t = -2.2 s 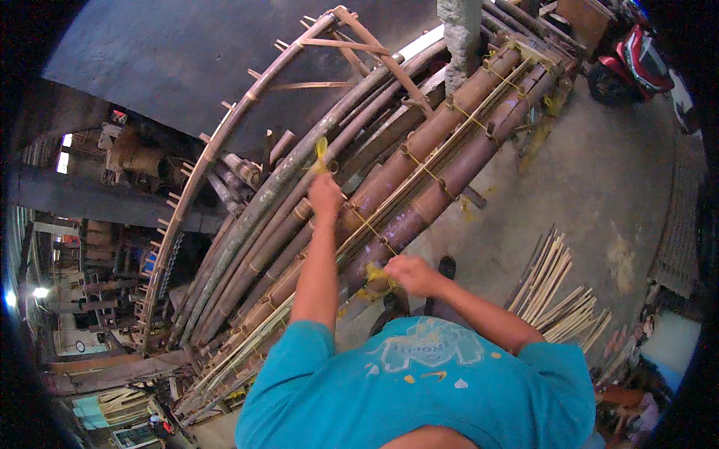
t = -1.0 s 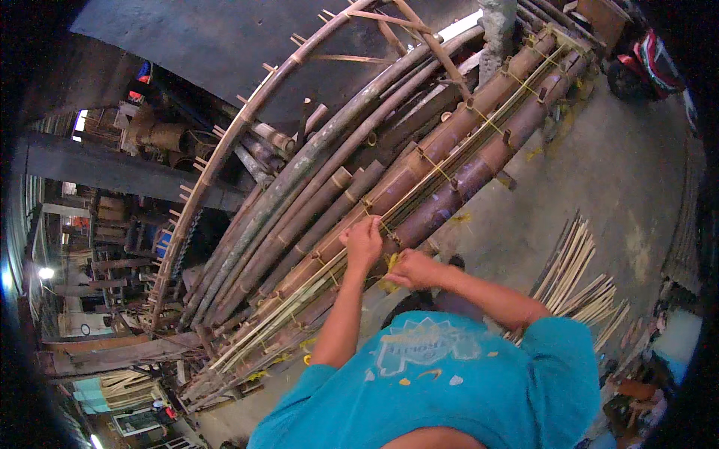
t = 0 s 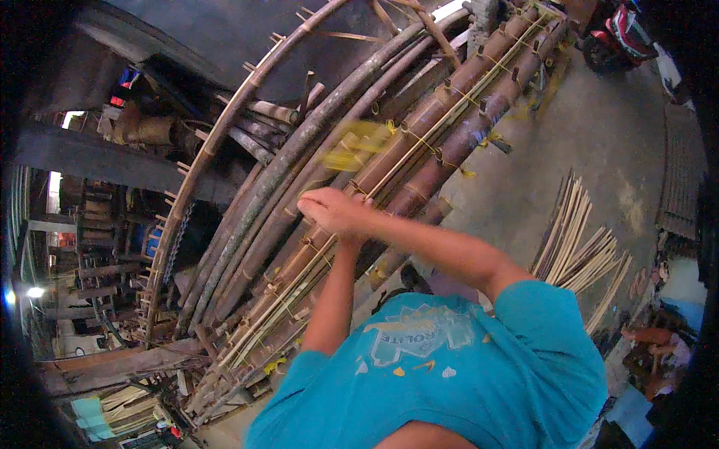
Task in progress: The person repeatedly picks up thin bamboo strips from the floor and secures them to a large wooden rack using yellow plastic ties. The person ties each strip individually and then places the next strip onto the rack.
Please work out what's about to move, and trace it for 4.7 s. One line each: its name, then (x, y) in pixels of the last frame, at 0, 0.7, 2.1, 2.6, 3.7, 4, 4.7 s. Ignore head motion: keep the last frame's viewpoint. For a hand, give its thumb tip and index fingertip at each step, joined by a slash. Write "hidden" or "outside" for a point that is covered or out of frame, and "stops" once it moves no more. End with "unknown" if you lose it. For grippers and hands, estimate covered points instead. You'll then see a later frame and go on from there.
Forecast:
yellow tie cord 3: (359, 193) (376, 201) (374, 198) (374, 198) (374, 198) (374, 198) hidden
yellow tie cord 4: hidden hidden (324, 268) (372, 202) stops
yellow tie cord 6: hidden hidden hidden hidden (245, 321) (254, 333) (234, 356)
left hand: (369, 204)/(361, 200) (339, 159)/(345, 161) (310, 237)/(316, 235) (281, 232)/(281, 227) (283, 299)/(284, 292) (281, 295)/(285, 293) (248, 312)/(248, 308)
right hand: (315, 203)/(313, 206) (381, 257)/(391, 259) (335, 303)/(346, 302) (349, 307)/(344, 310) (247, 287)/(259, 282) (309, 349)/(322, 344) (274, 372)/(274, 363)

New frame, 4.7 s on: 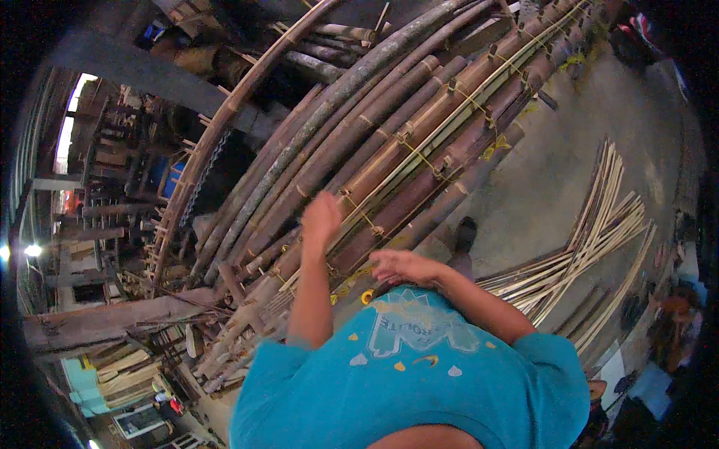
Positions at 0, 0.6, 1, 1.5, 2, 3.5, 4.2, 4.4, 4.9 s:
yellow tie cord 7: (359, 211) (337, 206) (358, 213) (337, 234) (337, 234) (337, 234) (337, 234) (337, 234) hidden
yellow tie cord 8: hidden hidden hidden hidden (300, 278) (312, 262) stops
yellow tie cord 9: hidden hidden hidden hidden hidden (300, 280) (273, 294) (298, 290) (307, 286)
left hand: (339, 193)/(334, 194) (352, 207)/(354, 212) (331, 174)/(339, 174) (309, 195)/(309, 192) (322, 260)/(319, 248) (290, 284)/(290, 281) (297, 286)/(297, 279) (296, 281)/(300, 278) (278, 237)/(277, 236)
right hand: (383, 269)/(375, 263) (323, 181)/(332, 190) (364, 271)/(374, 270) (392, 253)/(382, 255) (279, 255)/(290, 249) (334, 294)/(321, 304) (241, 307)/(257, 303) (283, 338)/(299, 334) (354, 302)/(350, 302)

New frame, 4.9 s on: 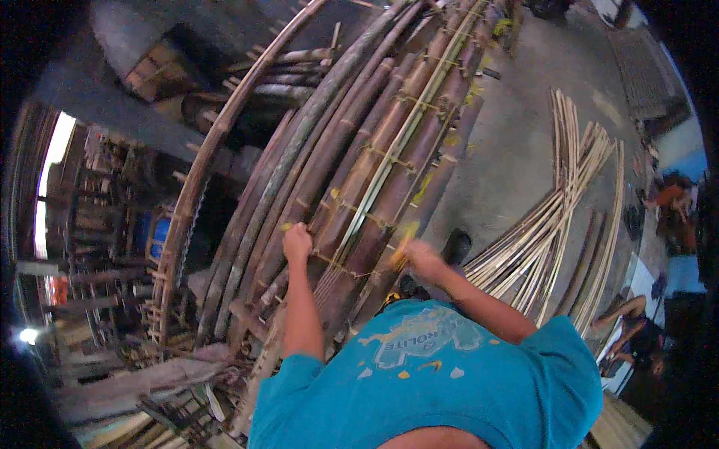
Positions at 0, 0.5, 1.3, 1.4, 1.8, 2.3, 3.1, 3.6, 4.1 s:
yellow tie cord 9: (346, 268) (346, 226) hidden hidden hidden hidden hidden hidden hidden
left hand: (303, 225)/(300, 228) (285, 232)/(282, 235) (408, 94)/(397, 93) (426, 84)/(418, 81) (541, 99)/(540, 97) (553, 200)/(552, 198) (537, 218)/(541, 213) (548, 220)/(551, 214) (537, 214)/(537, 215)
right hand: (408, 255)/(402, 261) (415, 204)/(419, 202) (456, 103)/(460, 101) (459, 102)/(458, 103) (484, 176)/(483, 175) (550, 206)/(549, 210) (548, 233)/(550, 236) (541, 238)/(545, 241) (570, 217)/(567, 217)

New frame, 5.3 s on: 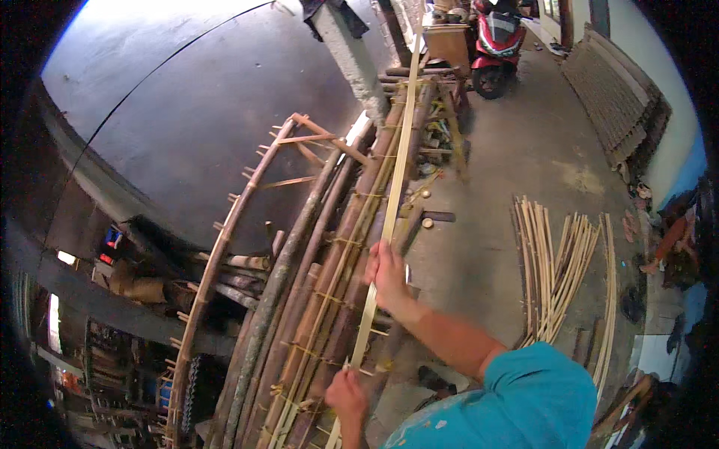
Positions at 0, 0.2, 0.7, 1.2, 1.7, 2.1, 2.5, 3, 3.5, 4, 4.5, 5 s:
long thin bamboo strip: (384, 247) (353, 280) (339, 274) (367, 206) (375, 172) (394, 121) (393, 124) (394, 132) (395, 128) (393, 126) (393, 126) (403, 113)
left hand: (353, 373)/(349, 370) (305, 410)/(301, 410) (267, 417)/(270, 424) (355, 213)/(342, 208) (393, 126)/(388, 123) (399, 116)/(400, 123) (399, 117)/(400, 124) (404, 117)/(401, 118) (406, 113)/(403, 115) (388, 97)/(392, 102) (405, 100)/(402, 103) (416, 98)/(412, 98)
right hand: (384, 240)/(374, 251) (336, 300)/(327, 308) (343, 350)/(345, 355) (441, 232)/(437, 240) (454, 144)/(450, 150) (408, 75)/(405, 74) (411, 85)/(409, 85) (428, 116)/(428, 120) (381, 102)/(387, 107) (427, 116)/(432, 121) (439, 98)/(435, 99) (441, 98)/(439, 100)

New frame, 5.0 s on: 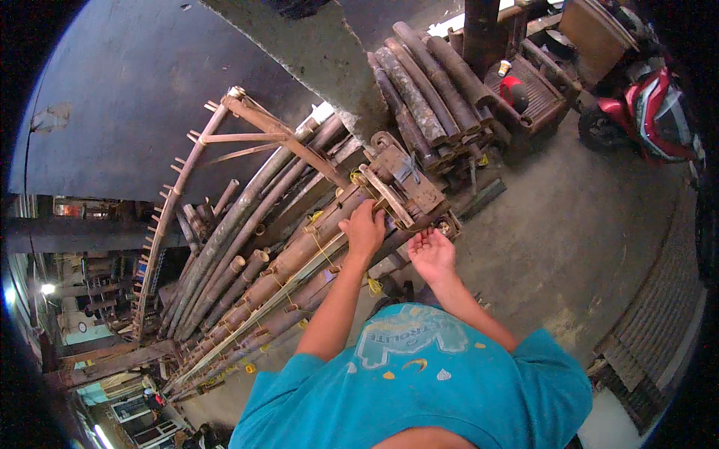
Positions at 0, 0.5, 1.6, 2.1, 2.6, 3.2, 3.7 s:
yellow tie cord 11: (380, 207) (388, 213) (394, 216) (371, 204) stops
yellow tie cord 12: hidden (283, 290) hidden (275, 305) (261, 299) (274, 300) (275, 298)
left hand: (378, 213)/(374, 206) (381, 215)/(372, 208) (315, 157)/(321, 159) (279, 278)/(277, 273) (290, 282)/(296, 278) (262, 238)/(264, 234) (266, 310)/(263, 303)
right hand: (432, 232)/(426, 231) (414, 229)/(404, 232) (470, 236)/(461, 238) (323, 303)/(311, 310) (253, 260)/(267, 257) (306, 329)/(314, 325) (252, 328)/(250, 329)

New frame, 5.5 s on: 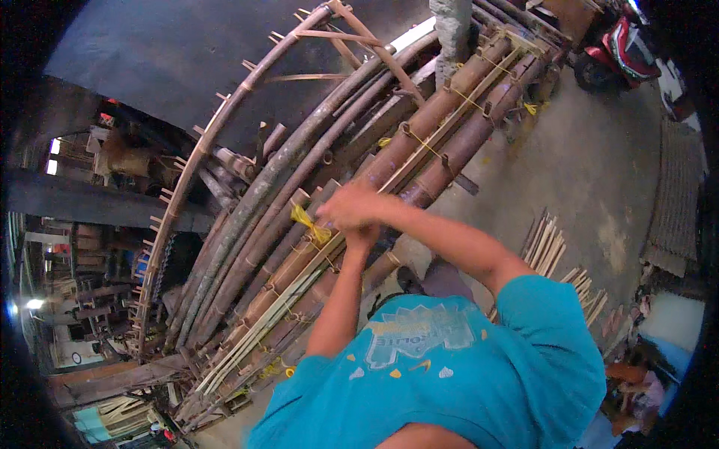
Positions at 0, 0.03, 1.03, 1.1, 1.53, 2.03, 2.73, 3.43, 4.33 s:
yellow tie cord 1: (362, 219) (360, 213) (378, 195) stops
yellow tie cord 3: hidden hidden hidden hidden hidden hidden (296, 284) (274, 284) (298, 277)
left hand: (370, 210)/(364, 205) (370, 209)/(366, 205) (313, 195)/(307, 193) (312, 224)/(306, 221) (328, 247)/(324, 242) (285, 199)/(297, 203) (270, 278)/(268, 271) (283, 287)/(288, 283) (242, 301)/(240, 299)
right hand: (334, 194)/(349, 193) (332, 186)/(351, 182) (362, 285)/(360, 294) (363, 270)/(356, 277) (298, 217)/(309, 214) (339, 297)/(351, 298) (347, 309)/(334, 314) (244, 277)/(256, 282) (282, 358)/(282, 355)

